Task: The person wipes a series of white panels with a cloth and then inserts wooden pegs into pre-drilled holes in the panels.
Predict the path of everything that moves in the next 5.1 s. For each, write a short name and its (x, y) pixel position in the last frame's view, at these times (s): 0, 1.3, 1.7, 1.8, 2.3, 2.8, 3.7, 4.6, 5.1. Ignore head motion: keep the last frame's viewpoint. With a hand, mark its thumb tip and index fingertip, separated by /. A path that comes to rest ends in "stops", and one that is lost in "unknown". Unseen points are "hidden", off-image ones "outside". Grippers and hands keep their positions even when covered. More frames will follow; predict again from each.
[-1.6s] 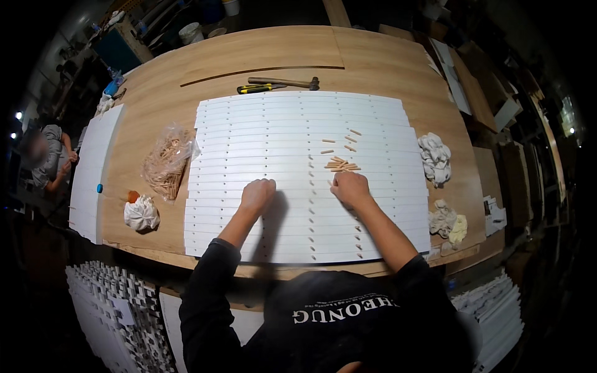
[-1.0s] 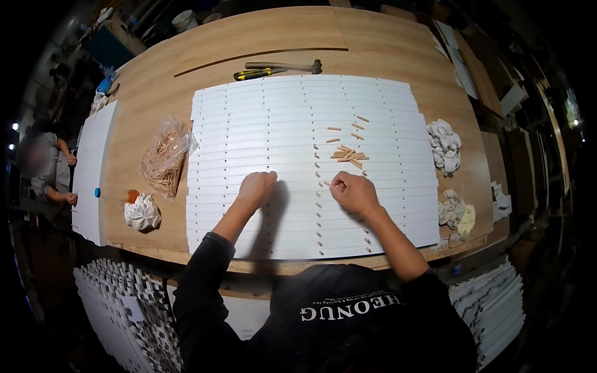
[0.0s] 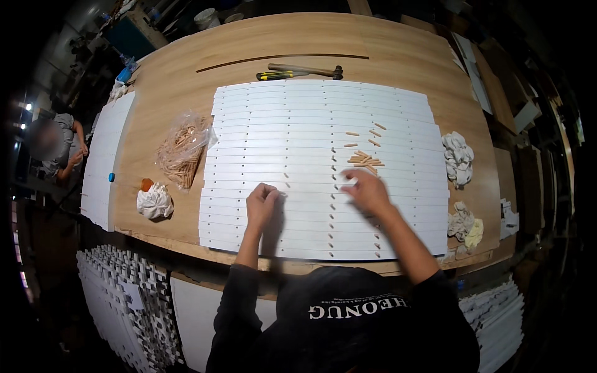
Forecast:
wooden peg: hidden hidden (384, 162) (386, 161) (393, 170) (398, 164) (414, 188) (416, 191) (416, 197)
right hand: (345, 190)/(345, 177) (395, 157)/(396, 148) (390, 168)/(395, 161) (387, 167)/(392, 162) (390, 172)/(391, 172) (399, 172)/(396, 166) (418, 194)/(417, 195) (417, 196)/(415, 194) (424, 187)/(419, 182)

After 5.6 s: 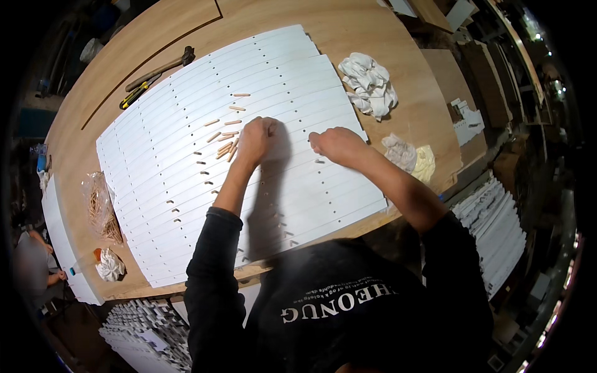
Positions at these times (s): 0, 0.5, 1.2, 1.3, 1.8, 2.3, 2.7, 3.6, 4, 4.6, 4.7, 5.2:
left hand: (274, 131)/(273, 128) (306, 134)/(303, 133) (291, 125)/(292, 116) (295, 123)/(293, 118) (298, 130)/(293, 130) (247, 135)/(245, 130) (228, 159)/(230, 156) (262, 138)/(260, 139) (255, 140)/(254, 138) (240, 177)/(238, 176) (227, 173)/(224, 173) (234, 131)/(232, 128)
right hand: (320, 147)/(322, 144) (321, 152)/(317, 142) (322, 138)/(318, 132) (322, 138)/(318, 134) (321, 143)/(319, 139) (316, 141)/(315, 137) (251, 137)/(250, 136) (308, 118)/(309, 118) (307, 121)/(311, 120) (242, 140)/(238, 138) (236, 144)/(235, 141) (254, 122)/(258, 119)

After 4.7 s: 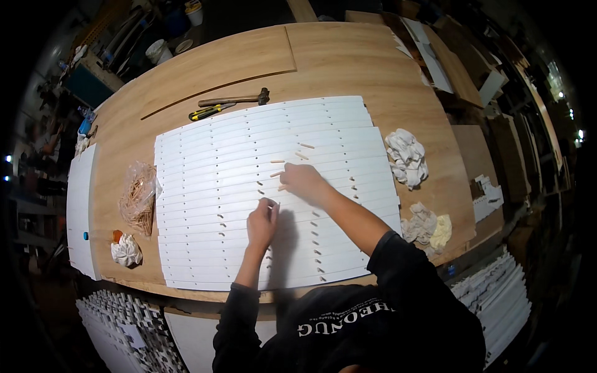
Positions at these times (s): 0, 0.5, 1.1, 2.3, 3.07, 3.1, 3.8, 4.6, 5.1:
wooden peg: (307, 145) (307, 145) (307, 145) (307, 145) (307, 145) (307, 145) (307, 145) (305, 153) (303, 158)
left hand: (277, 206)/(274, 206) (289, 173)/(288, 170) (301, 178)/(300, 178) (281, 216)/(282, 209) (255, 167)/(256, 169) (253, 166)/(253, 168) (271, 167)/(270, 167) (296, 165)/(294, 165) (265, 156)/(265, 150)
right hand: (290, 184)/(289, 181) (309, 170)/(312, 169) (354, 168)/(354, 166) (309, 169)/(315, 163) (290, 165)/(298, 157) (290, 165)/(297, 158) (320, 148)/(317, 147) (306, 145)/(305, 147) (311, 159)/(316, 162)

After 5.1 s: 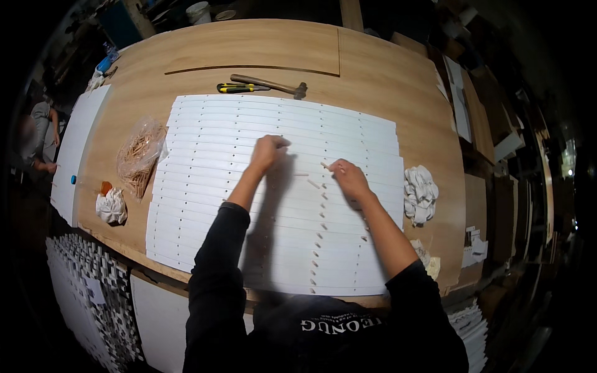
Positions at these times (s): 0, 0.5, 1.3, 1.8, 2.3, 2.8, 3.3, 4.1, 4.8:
left hand: (286, 152)/(287, 146) (273, 160)/(273, 160) (267, 169)/(267, 166) (277, 161)/(277, 156) (302, 174)/(295, 173) (334, 181)/(339, 173) (338, 178)/(336, 175) (344, 183)/(343, 180) (299, 163)/(294, 163)
right hand: (331, 169)/(335, 172) (306, 186)/(314, 180) (303, 156)/(302, 159) (296, 174)/(303, 166) (338, 162)/(335, 176) (347, 187)/(340, 189) (362, 198)/(357, 192) (367, 202)/(358, 199) (366, 206)/(357, 206)

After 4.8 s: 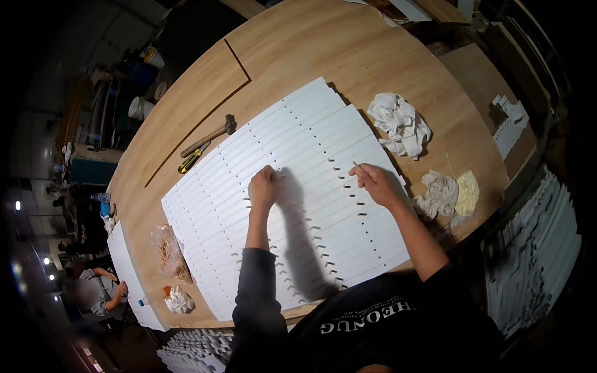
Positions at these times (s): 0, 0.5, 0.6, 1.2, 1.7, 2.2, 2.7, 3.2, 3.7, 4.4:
left hand: (277, 174)/(274, 177) (284, 176)/(280, 174) (284, 175)/(283, 174) (326, 197)/(329, 195) (319, 149)/(316, 150) (313, 182)/(306, 168) (231, 285)/(225, 283) (238, 277)/(227, 275) unknown
right hand: (360, 170)/(354, 174) (354, 173)/(350, 176) (342, 180)/(339, 185) (342, 209)/(341, 207) (397, 218)/(390, 211) (373, 223)/(375, 219) (369, 216)/(375, 209) (388, 200)/(388, 189) (381, 214)/(376, 201) (354, 243)/(365, 214)

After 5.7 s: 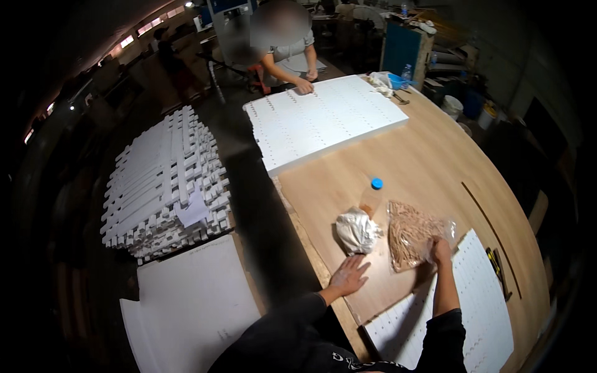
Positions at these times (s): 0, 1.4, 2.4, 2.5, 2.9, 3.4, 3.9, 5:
handful of wooden pegs: hidden (433, 237) (435, 262) (432, 270) (439, 320) outside outside outside
left hand: (367, 277)/(368, 262) (364, 280)/(367, 263) (363, 279)/(366, 263) (362, 279)/(364, 263) (409, 338)/(413, 326) outside outside outside
right hand: (430, 243)/(432, 239) (441, 226)/(438, 224) (449, 249)/(445, 249) (446, 256)/(440, 256) (448, 308)/(442, 308) outside outside outside

